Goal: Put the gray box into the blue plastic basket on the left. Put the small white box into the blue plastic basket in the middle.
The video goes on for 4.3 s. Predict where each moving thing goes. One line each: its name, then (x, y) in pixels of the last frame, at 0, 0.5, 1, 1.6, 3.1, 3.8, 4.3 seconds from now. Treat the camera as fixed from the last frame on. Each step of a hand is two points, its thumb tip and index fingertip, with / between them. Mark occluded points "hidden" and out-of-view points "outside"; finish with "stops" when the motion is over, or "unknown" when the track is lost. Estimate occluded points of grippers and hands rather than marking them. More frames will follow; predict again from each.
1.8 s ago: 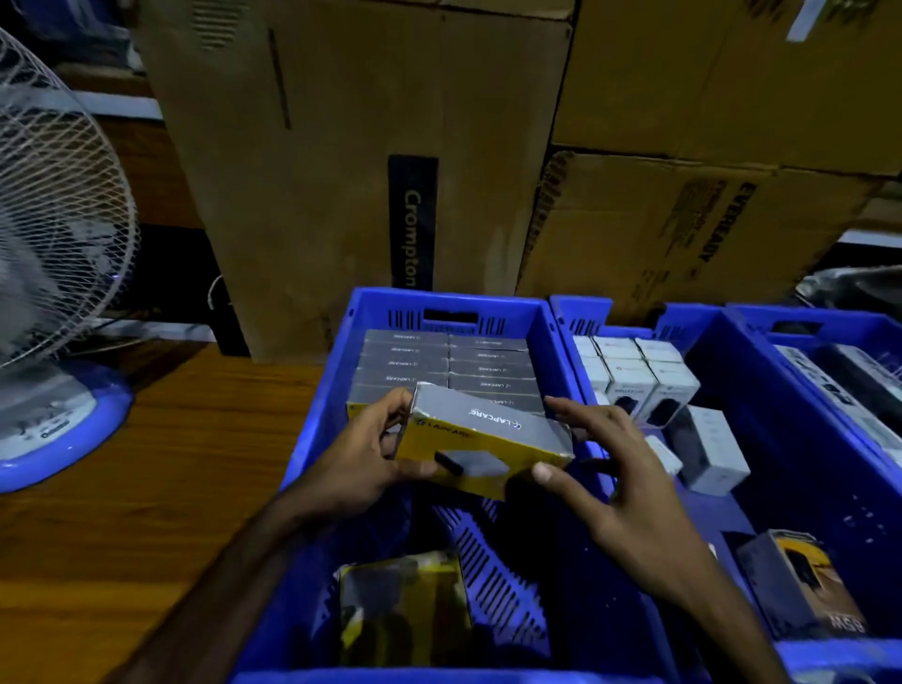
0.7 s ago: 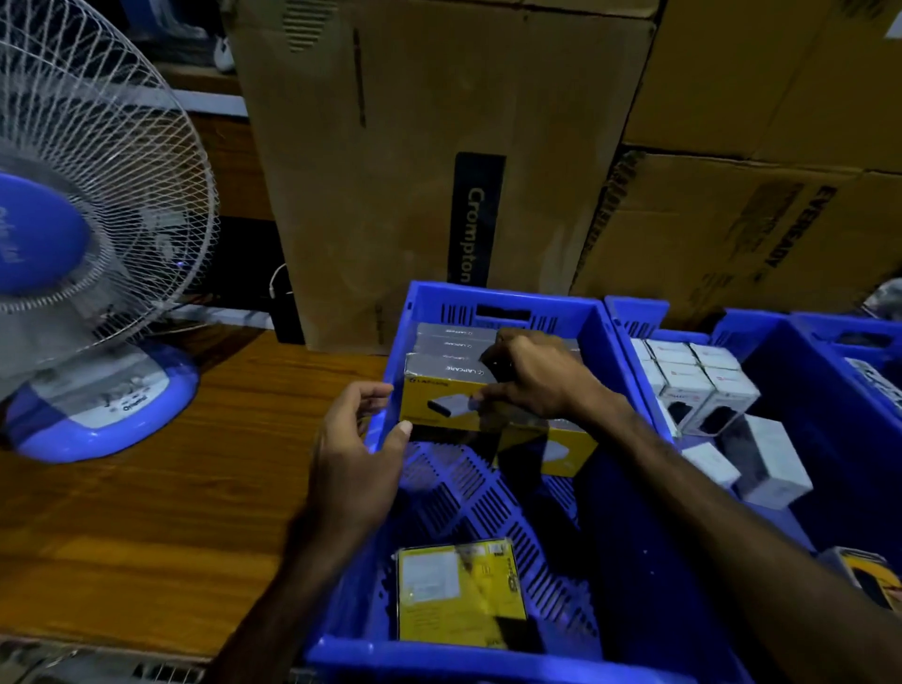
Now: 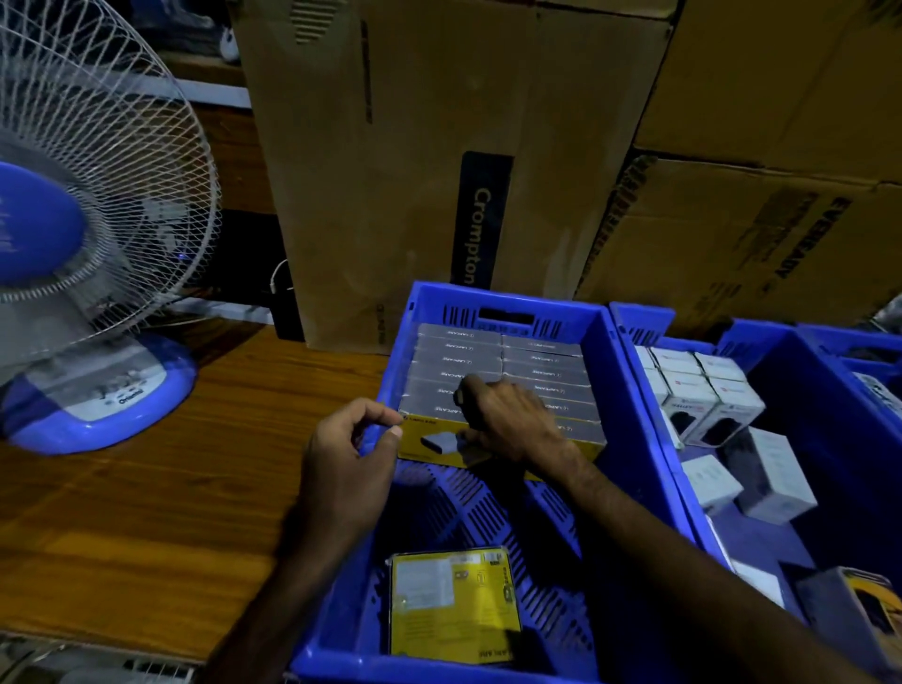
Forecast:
gray and yellow Lapcare box: (452, 605) (452, 605) (449, 606) (495, 476) (542, 455) (544, 455) (533, 464)
left hand: (392, 430)/(401, 427) (394, 430)/(398, 426) (408, 433)/(408, 431) (457, 441)/(438, 421) (469, 475)/(458, 414) (484, 496)/(489, 460) (479, 494)/(488, 463)
right hand: (462, 435)/(469, 394) (456, 500)/(441, 456) (484, 627)/(470, 566) (511, 466)/(528, 422) (575, 470)/(582, 429) (569, 427)/(588, 425) (560, 435)/(572, 429)

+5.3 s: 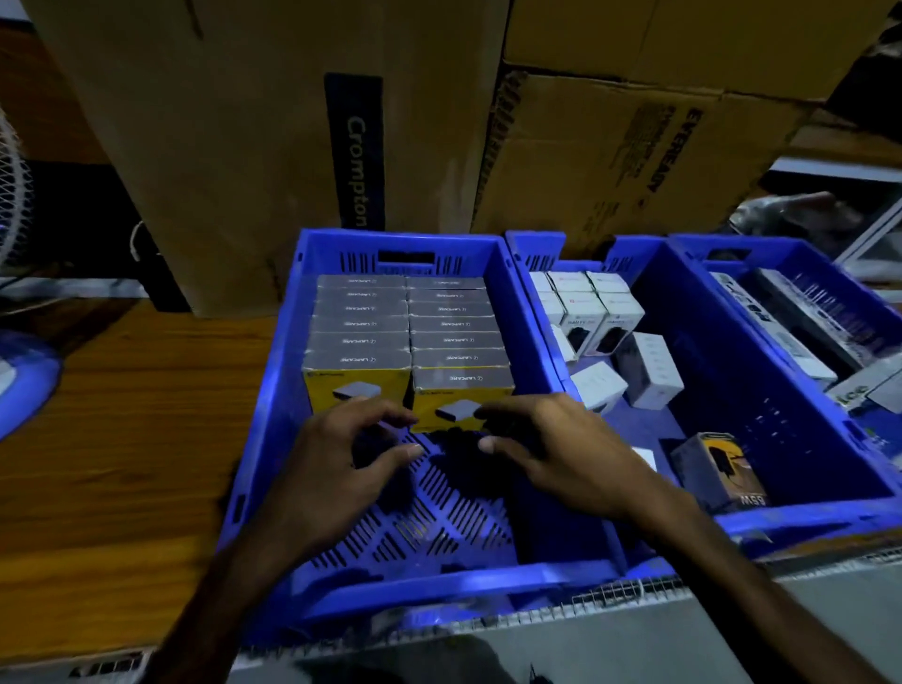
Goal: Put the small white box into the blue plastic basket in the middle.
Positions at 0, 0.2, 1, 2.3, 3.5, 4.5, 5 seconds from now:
small white charger box: (562, 346) (562, 346) (562, 346) (572, 362) (647, 309) (577, 340) (583, 338)
left hand: (418, 448)/(418, 423) (488, 457)/(486, 436) (651, 386)/(654, 380) (558, 327)/(582, 318) (647, 345)/(600, 292) (566, 327)/(577, 303) (570, 332)/(583, 313)
right hand: (480, 440)/(476, 410) (587, 436)/(575, 427) (726, 398)/(717, 394) (583, 382)/(565, 332) (679, 300)/(650, 264) (561, 362)/(560, 321) (571, 358)/(580, 338)

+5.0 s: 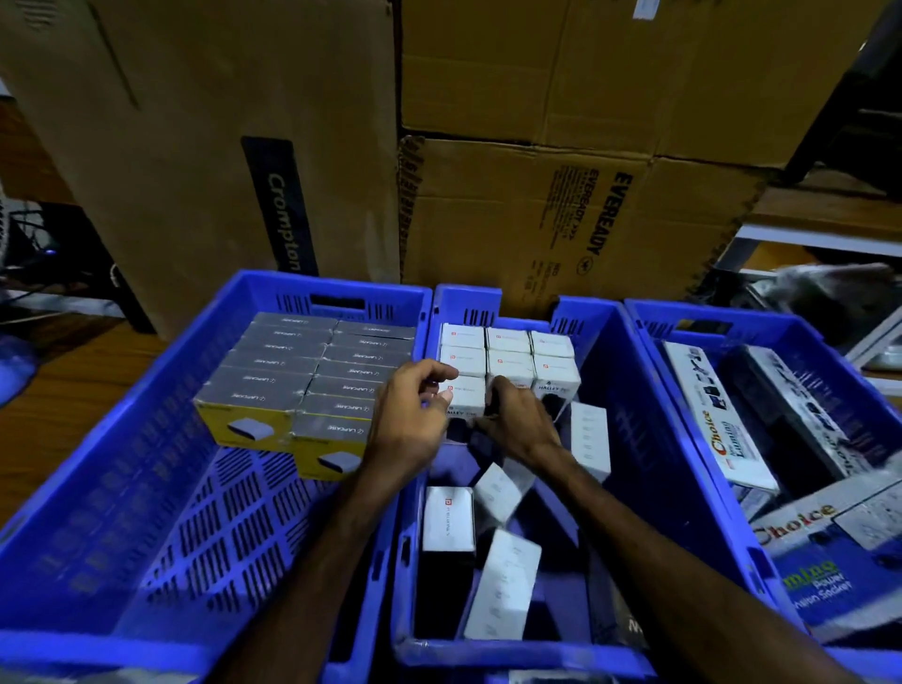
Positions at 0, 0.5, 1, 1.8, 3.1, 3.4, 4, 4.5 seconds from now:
small white charger box: (502, 489) (498, 500) (502, 493) (555, 449) (520, 401) (511, 409) stops
left hand: (439, 394)/(456, 376) (427, 422)/(459, 402) (432, 423)/(464, 408) (512, 434)/(516, 388) (480, 409)/(465, 353) (480, 416)/(480, 378) (494, 430)/(497, 397) (506, 437)/(510, 404)
right hand: (475, 422)/(491, 400) (472, 476)/(468, 470) (472, 454)/(464, 441) (554, 443)/(542, 398) (533, 411)/(536, 367) (522, 415)/(528, 371) (559, 432)/(580, 404) (574, 428)/(594, 390)

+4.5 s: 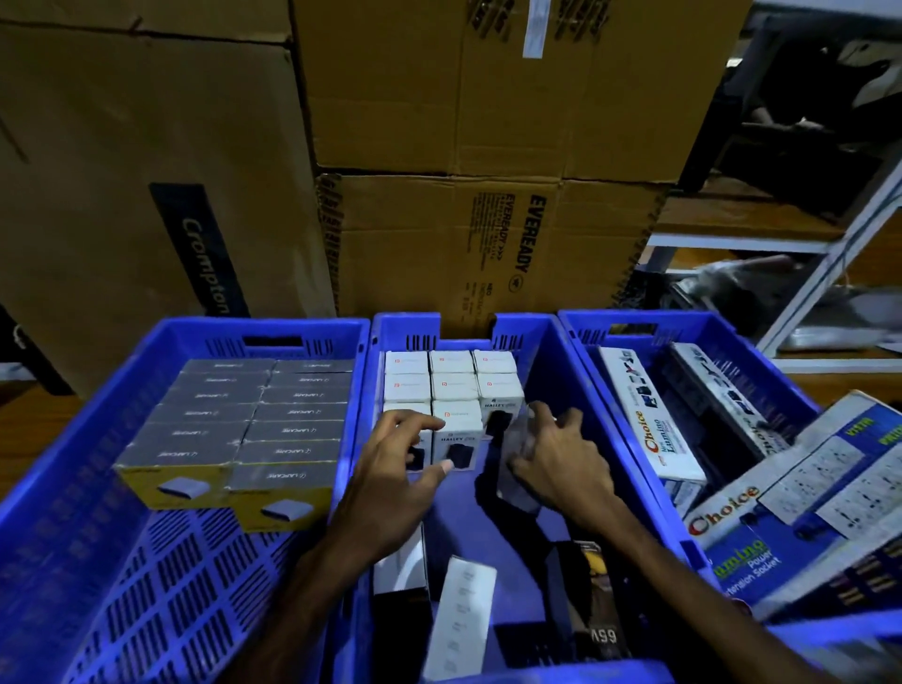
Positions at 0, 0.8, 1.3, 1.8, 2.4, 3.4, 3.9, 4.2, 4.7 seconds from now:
small white charger box: (520, 458) (545, 455) (570, 464) (548, 429) (514, 430) (508, 421) stops
small white charger box: (589, 599) (589, 599) (589, 599) (589, 599) (589, 599) (595, 604) (608, 521) (580, 473) (542, 504)
left hand: (447, 464)/(447, 430) (542, 439)/(524, 393) (559, 470)/(559, 403) (546, 446)/(548, 399) (504, 437)/(504, 397) (588, 636)/(596, 534) (578, 514)/(569, 467) (543, 459)/(554, 463) (534, 418)/(550, 452)
right hand: (516, 445)/(533, 404) (544, 492)/(603, 418) (563, 511)/(592, 394) (608, 476)/(628, 400) (606, 479)/(610, 418) (615, 482)/(615, 420) (616, 469)/(621, 424) (618, 468)/(609, 417) (542, 529)/(529, 416)

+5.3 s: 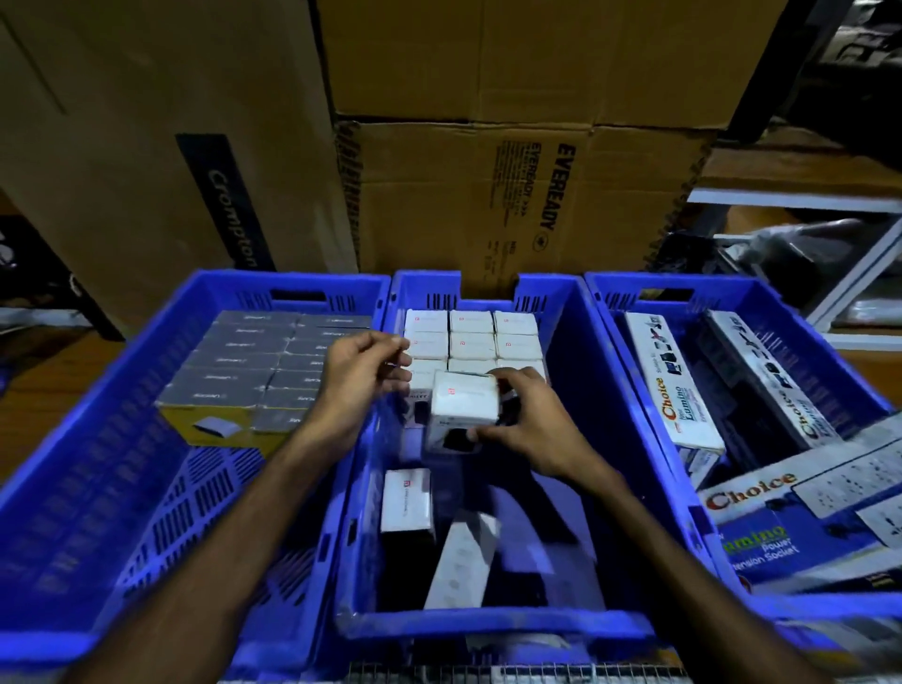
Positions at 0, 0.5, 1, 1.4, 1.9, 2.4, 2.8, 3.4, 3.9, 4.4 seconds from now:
small white charger box: (462, 412) (419, 417) stops
small white charger box: (407, 525) (407, 525) (407, 525) (407, 525) (433, 456) (485, 420) (499, 409) (513, 431) (480, 419) (482, 421)
left hand: (396, 343)/(407, 349) (398, 345)/(406, 351) (397, 346)/(406, 355) (401, 345)/(411, 356) (421, 350)/(423, 361) (471, 418)/(484, 377) (477, 424)/(497, 373) (477, 420)/(495, 350) (481, 434)/(478, 391) (465, 420)/(474, 388)
right hand: (470, 437)/(483, 381) (442, 428)/(450, 388) (471, 471)/(451, 456) (425, 541)/(418, 443) (461, 417)/(459, 393) (538, 374)/(509, 361) (562, 372)/(519, 381) (522, 464)/(523, 405) (543, 435)/(547, 377) (563, 435)/(554, 412)

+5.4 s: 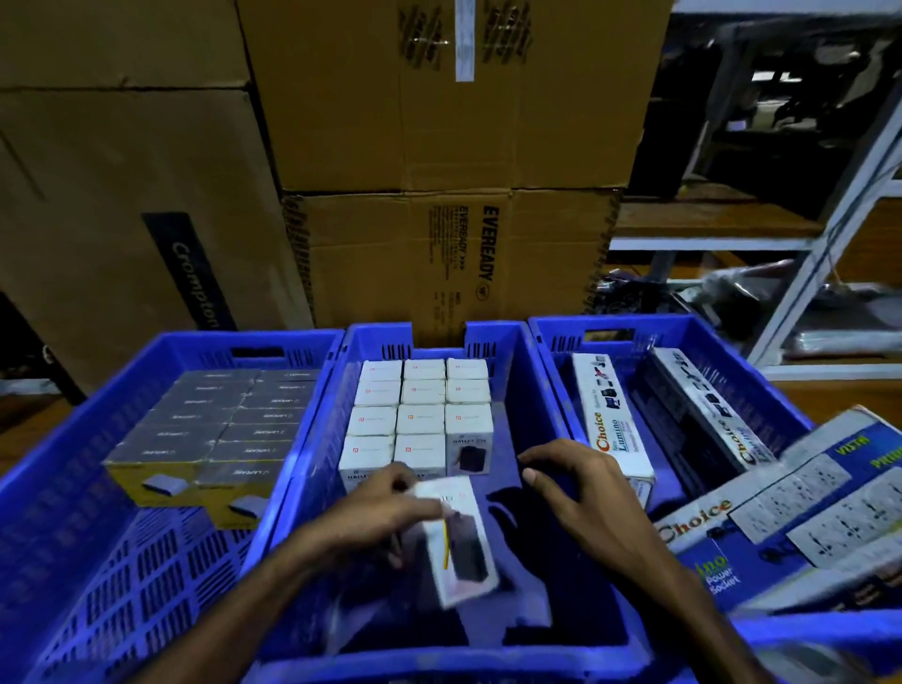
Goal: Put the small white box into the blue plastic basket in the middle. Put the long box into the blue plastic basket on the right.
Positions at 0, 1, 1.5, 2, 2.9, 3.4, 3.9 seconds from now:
small white charger box: (455, 540) (487, 460) (475, 458) (477, 467) stops
long white Choice box: (610, 419) (610, 419) (610, 419) (610, 419) (610, 419) (610, 439) (625, 419)
left hand: (453, 511)/(416, 502) (489, 469)/(490, 411) (473, 462)/(472, 414) (490, 488)/(504, 428) (546, 420)/(529, 414) (682, 441)/(636, 401) (649, 439)/(618, 406)
right hand: (527, 469)/(521, 460) (520, 489)/(522, 434) (542, 476)/(539, 450) (551, 472)/(548, 450) (603, 467)/(596, 455) (811, 485)/(803, 480) (886, 448)/(887, 417)

